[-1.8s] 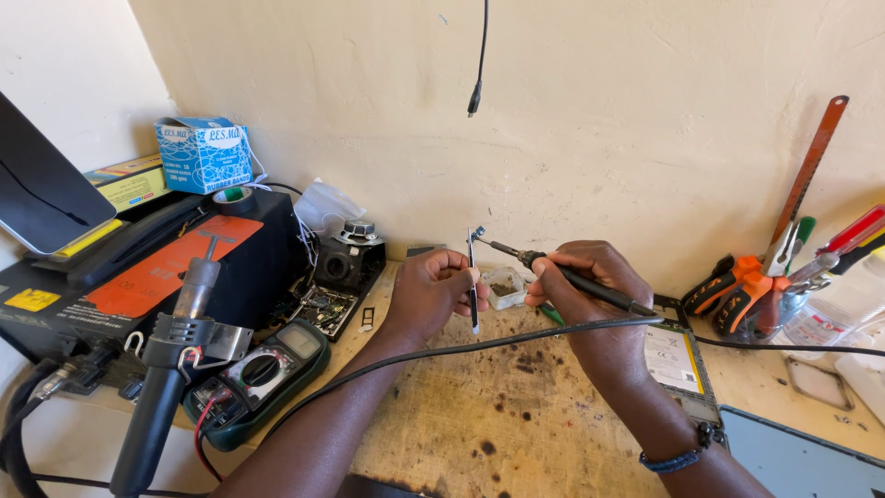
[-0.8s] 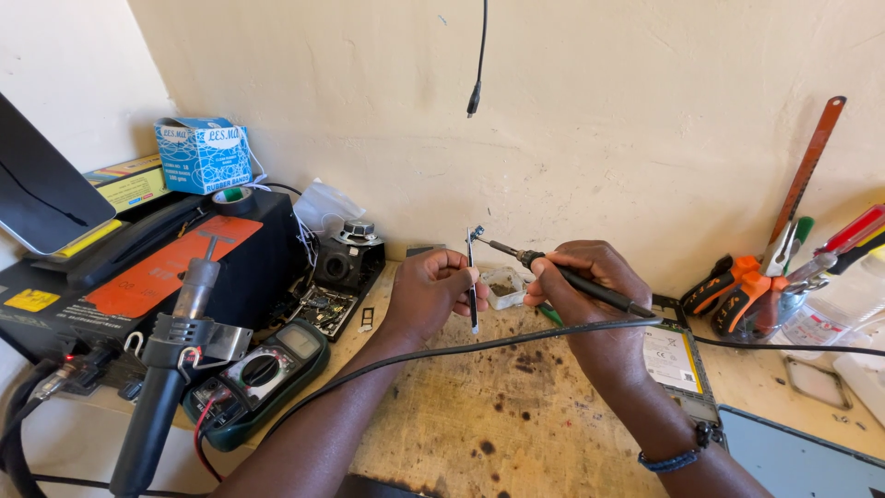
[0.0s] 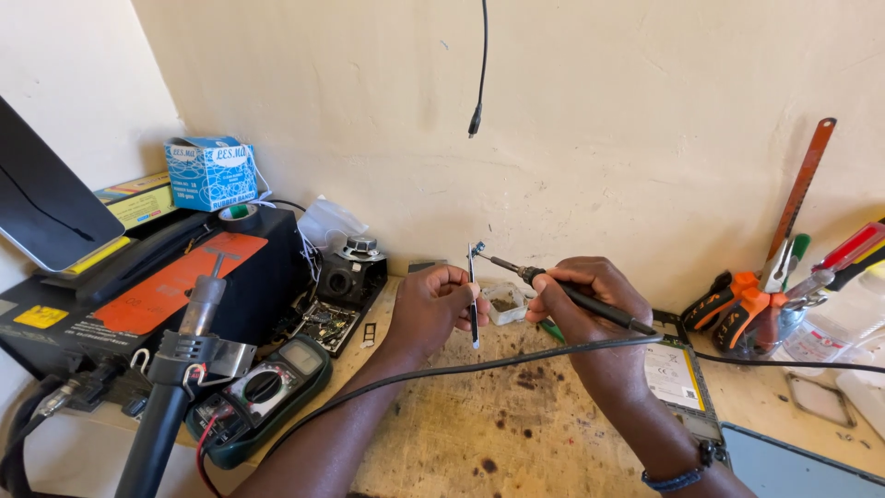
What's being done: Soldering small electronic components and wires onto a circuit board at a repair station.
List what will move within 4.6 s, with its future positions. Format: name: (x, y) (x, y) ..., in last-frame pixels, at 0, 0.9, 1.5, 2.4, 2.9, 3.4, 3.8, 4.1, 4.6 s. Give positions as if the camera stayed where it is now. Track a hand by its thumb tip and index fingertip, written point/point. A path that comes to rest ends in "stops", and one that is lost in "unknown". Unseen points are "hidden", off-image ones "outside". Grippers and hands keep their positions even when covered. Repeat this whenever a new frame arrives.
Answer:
black soldering iron: (567, 292) (568, 293) (589, 281) (350, 280) (312, 315) stops
metal tweezers: (473, 296) (472, 296) (456, 283) (517, 316) (457, 279) (460, 277) (464, 279) stops
left hand: (475, 289)/(479, 292) (475, 289)/(479, 290) (456, 273)/(458, 271) (517, 324)/(514, 317) (459, 289)/(459, 282) (462, 284)/(463, 274) stops
right hand: (540, 280)/(546, 277) (536, 278)/(543, 277) (565, 266)/(576, 266) (335, 288)/(334, 273) (462, 229)/(458, 217) (511, 287)/(501, 290) (509, 296)/(506, 297) (507, 290)/(505, 294) (507, 288)/(507, 292)

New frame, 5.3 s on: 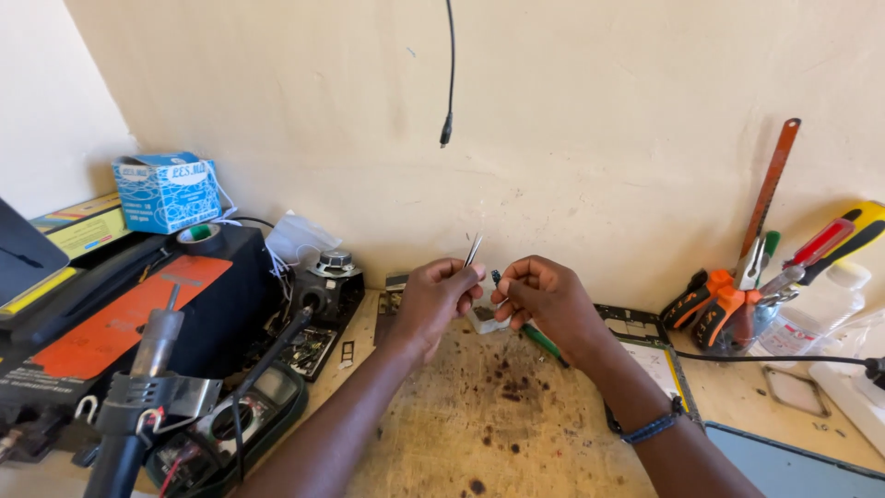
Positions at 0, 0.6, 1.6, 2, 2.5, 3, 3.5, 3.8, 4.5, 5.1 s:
metal tweezers: (463, 271) (461, 276) (464, 281) (462, 278) (453, 279) (448, 279) (450, 276) (450, 275) (437, 269) (446, 273)
left hand: (480, 272)/(484, 277) (474, 280)/(483, 291) (477, 281)/(483, 288) (476, 275)/(484, 289) (471, 279)/(478, 285) (474, 278)/(478, 285) (470, 272)/(480, 281) (473, 274)/(482, 282) (463, 261)/(466, 281) (473, 273)/(477, 277)
right hand: (502, 283)/(499, 283) (490, 291)/(485, 294) (482, 299)/(499, 274) (502, 296)/(503, 253) (501, 294)/(515, 243) (503, 289)/(513, 240) (505, 289)/(515, 242) (502, 288)/(515, 240) (495, 291)/(509, 243) (494, 287)/(513, 239)

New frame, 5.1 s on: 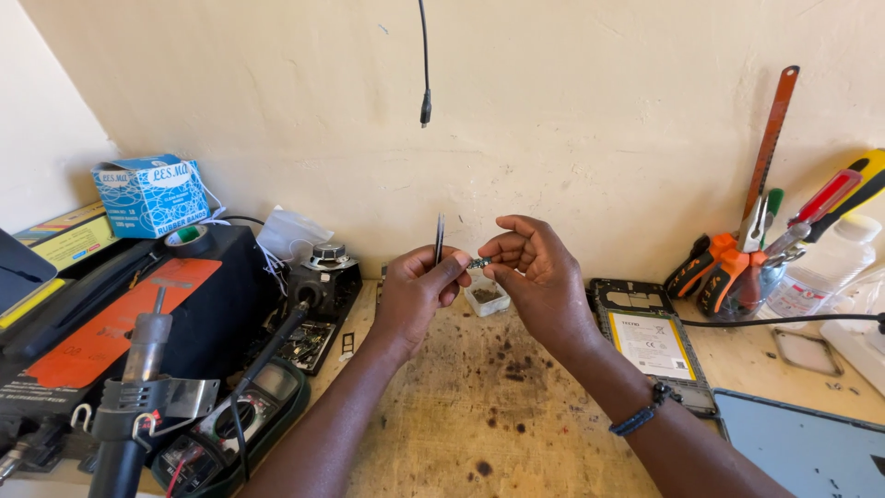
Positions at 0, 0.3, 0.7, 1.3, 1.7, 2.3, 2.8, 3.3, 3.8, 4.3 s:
metal tweezers: (438, 257) (437, 255) (441, 241) (454, 253) (450, 255) (447, 256) (448, 250) (465, 259) stops
left hand: (465, 256)/(470, 260) (465, 256)/(470, 256) (438, 244)/(460, 233) (466, 258)/(470, 249) (467, 258)/(467, 249) (464, 256)/(470, 255) (453, 250)/(464, 245) (464, 264)/(467, 249) (467, 264)/(472, 253) (467, 267)/(474, 262)
right hand: (488, 268)/(504, 217) (488, 269)/(505, 220) (491, 263)/(503, 224) (498, 256)/(503, 236) (489, 261)/(489, 250) (475, 277)/(479, 256) (478, 270)/(477, 278) (486, 264)/(485, 273) (484, 270)/(481, 279) (482, 273)/(481, 279)

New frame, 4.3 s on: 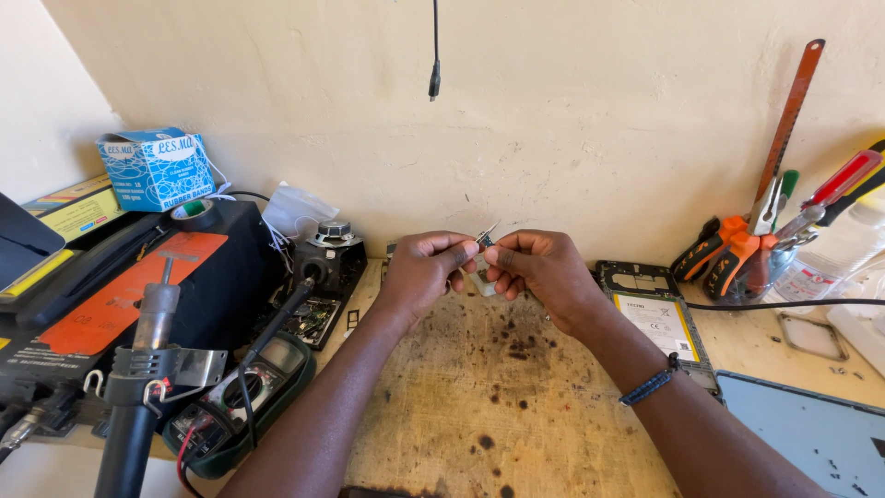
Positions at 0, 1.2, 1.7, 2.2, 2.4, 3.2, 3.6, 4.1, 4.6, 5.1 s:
black soldering iron: (288, 310) (259, 339) (577, 127) (567, 212) (567, 216) (556, 240) (555, 242) stops
metal tweezers: (470, 245) (459, 261) (450, 259) (446, 251) (445, 251) (448, 265) stops
tiny blue circuit board: (487, 241) (486, 259) (479, 259) (468, 252) (465, 252) (471, 270) stops
left hand: (473, 247)/(480, 242) (474, 262)/(478, 266) (466, 260)/(469, 263) (455, 255)/(459, 259) (448, 253)/(455, 255) (447, 263)/(457, 265) (447, 266)/(459, 268) stops
right hand: (488, 253)/(486, 260) (267, 339)/(269, 325) (571, 105)/(565, 116) (568, 207)/(584, 198) (560, 210)/(574, 207) (540, 226)/(553, 234) (538, 227)/(552, 236) (535, 231)/(550, 238) (532, 235)/(545, 242) (532, 235)/(545, 243)

